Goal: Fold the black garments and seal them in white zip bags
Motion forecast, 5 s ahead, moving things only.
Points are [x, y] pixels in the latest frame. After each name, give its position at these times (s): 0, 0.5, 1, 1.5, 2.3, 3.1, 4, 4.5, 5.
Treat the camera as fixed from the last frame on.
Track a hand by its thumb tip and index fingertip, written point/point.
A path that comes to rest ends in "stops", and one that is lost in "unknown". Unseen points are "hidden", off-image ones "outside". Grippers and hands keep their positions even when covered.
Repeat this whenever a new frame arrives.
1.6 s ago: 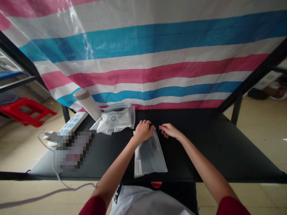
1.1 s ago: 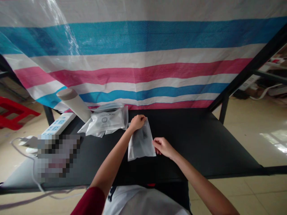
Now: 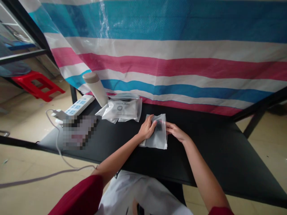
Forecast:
frosted zip bag with a label: [155, 133] [155, 137] [159, 134] [167, 157] stops
black garment: [157, 129] [160, 130] [181, 122] [166, 125] [168, 124] [167, 130] [160, 130] stops
left hand: [155, 122]/[155, 116] [161, 128]/[159, 119] [162, 128]/[161, 121] [153, 125]/[151, 116] [155, 123]/[155, 125] [162, 138]/[162, 134] [155, 137]/[156, 132] [153, 135]/[154, 127] [141, 125]/[135, 120]
right hand: [162, 128]/[158, 124] [161, 130]/[160, 129] [183, 118]/[182, 120] [184, 117]/[180, 121] [185, 121]/[185, 123] [187, 115]/[175, 121] [185, 116]/[175, 122] [184, 116]/[175, 122] [179, 120]/[175, 123]

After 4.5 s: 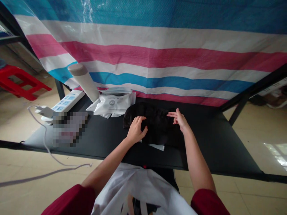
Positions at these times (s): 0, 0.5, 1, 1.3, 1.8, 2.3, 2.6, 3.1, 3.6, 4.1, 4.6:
black garment: [153, 124] [154, 124] [151, 124] [153, 126] [161, 129] [158, 130] [158, 126] [160, 122] [159, 122] [162, 129] [162, 132]
left hand: [146, 127]/[147, 120] [134, 119]/[129, 113] [122, 118]/[122, 121] [126, 115]/[125, 119] [158, 129]/[158, 123] [139, 146]/[147, 138] [138, 140]/[142, 138] [145, 121]/[143, 119] [146, 120]/[145, 118] [145, 125]/[146, 128] [142, 140]/[147, 137]
right hand: [177, 108]/[168, 114] [171, 112]/[168, 115] [171, 119]/[171, 117] [170, 120]/[170, 119] [171, 118]/[171, 118] [173, 158]/[169, 144] [177, 148]/[173, 143] [177, 125]/[179, 128] [173, 125]/[174, 118] [180, 129]/[180, 129] [182, 128]/[176, 127]

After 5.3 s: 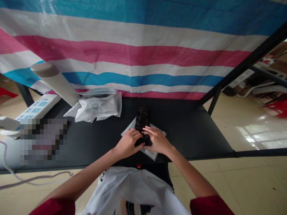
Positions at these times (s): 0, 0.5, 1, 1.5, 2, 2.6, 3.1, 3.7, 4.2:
frosted zip bag with a label: [148, 149] [148, 149] [148, 149] [141, 134] [135, 122] [136, 114] [138, 108] [140, 107] [137, 110]
black garment: [143, 124] [145, 118] [145, 116] [152, 117] [155, 113] [158, 114] [145, 119] [150, 120] [143, 114]
left hand: [143, 144]/[142, 140] [142, 125]/[141, 119] [140, 118]/[137, 111] [150, 153]/[152, 140] [148, 137]/[142, 128] [142, 132]/[142, 127] [137, 118]/[138, 119] [139, 119]/[141, 121] [144, 124]/[144, 125]
right hand: [144, 146]/[140, 133] [146, 127]/[150, 117] [144, 125]/[143, 117] [152, 116]/[155, 111] [156, 113]/[156, 111] [161, 113]/[156, 107] [147, 123]/[144, 118] [151, 118]/[149, 115] [147, 110]/[145, 110]

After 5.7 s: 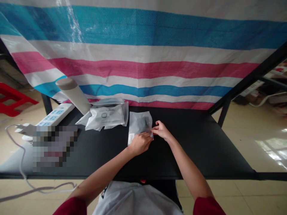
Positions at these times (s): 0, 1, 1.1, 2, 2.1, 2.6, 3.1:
frosted zip bag with a label: [140, 127] [149, 132] [149, 133] [208, 123] [208, 123] [208, 122] [206, 118]
black garment: [142, 125] [151, 130] [150, 130] [209, 124] [209, 124] [210, 121] [207, 117]
left hand: [151, 139]/[152, 141] [157, 152]/[160, 154] [156, 148]/[159, 151] [160, 154]/[161, 154] [159, 153]/[160, 153] [157, 149]/[158, 149] [106, 107]/[106, 100]
right hand: [149, 130]/[156, 124] [159, 121]/[164, 120] [156, 124]/[160, 123] [223, 123]/[230, 123] [238, 120]/[251, 122] [211, 117]/[218, 112] [200, 125]/[203, 118]

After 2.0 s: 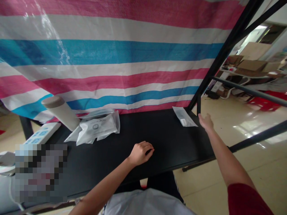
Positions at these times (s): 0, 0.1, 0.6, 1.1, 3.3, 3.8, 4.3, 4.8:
black garment: [185, 117] [185, 117] [188, 114] [186, 112] [189, 113] stops
white zip bag with a logo: [98, 113] [98, 113] [98, 113] [100, 116] [145, 156] [151, 152] [146, 152] [143, 153]
black garment: hidden hidden hidden hidden [145, 156] [151, 152] [148, 152] [145, 152]
left hand: [153, 151]/[155, 151] [153, 150]/[154, 150] [150, 147]/[151, 146] [98, 119]/[97, 112] unknown
right hand: [199, 114]/[204, 113] [207, 110]/[216, 110] [190, 112]/[194, 107] [184, 120]/[185, 114] unknown

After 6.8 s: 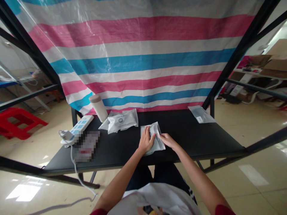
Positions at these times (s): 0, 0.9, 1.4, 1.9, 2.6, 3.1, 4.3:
black garment: [155, 137] [172, 127] [162, 130] [159, 131] [158, 131] [159, 136] [157, 138]
left hand: [154, 134]/[150, 126] [157, 137]/[155, 130] [158, 135]/[154, 125] [147, 134]/[147, 129] [149, 135]/[148, 127] [156, 135]/[153, 134] [155, 146]/[150, 131]
right hand: [156, 135]/[157, 140] [172, 127]/[172, 126] [169, 127]/[165, 129] [174, 128]/[170, 128] [173, 135]/[172, 130] [165, 132]/[165, 131] [172, 133]/[170, 130]

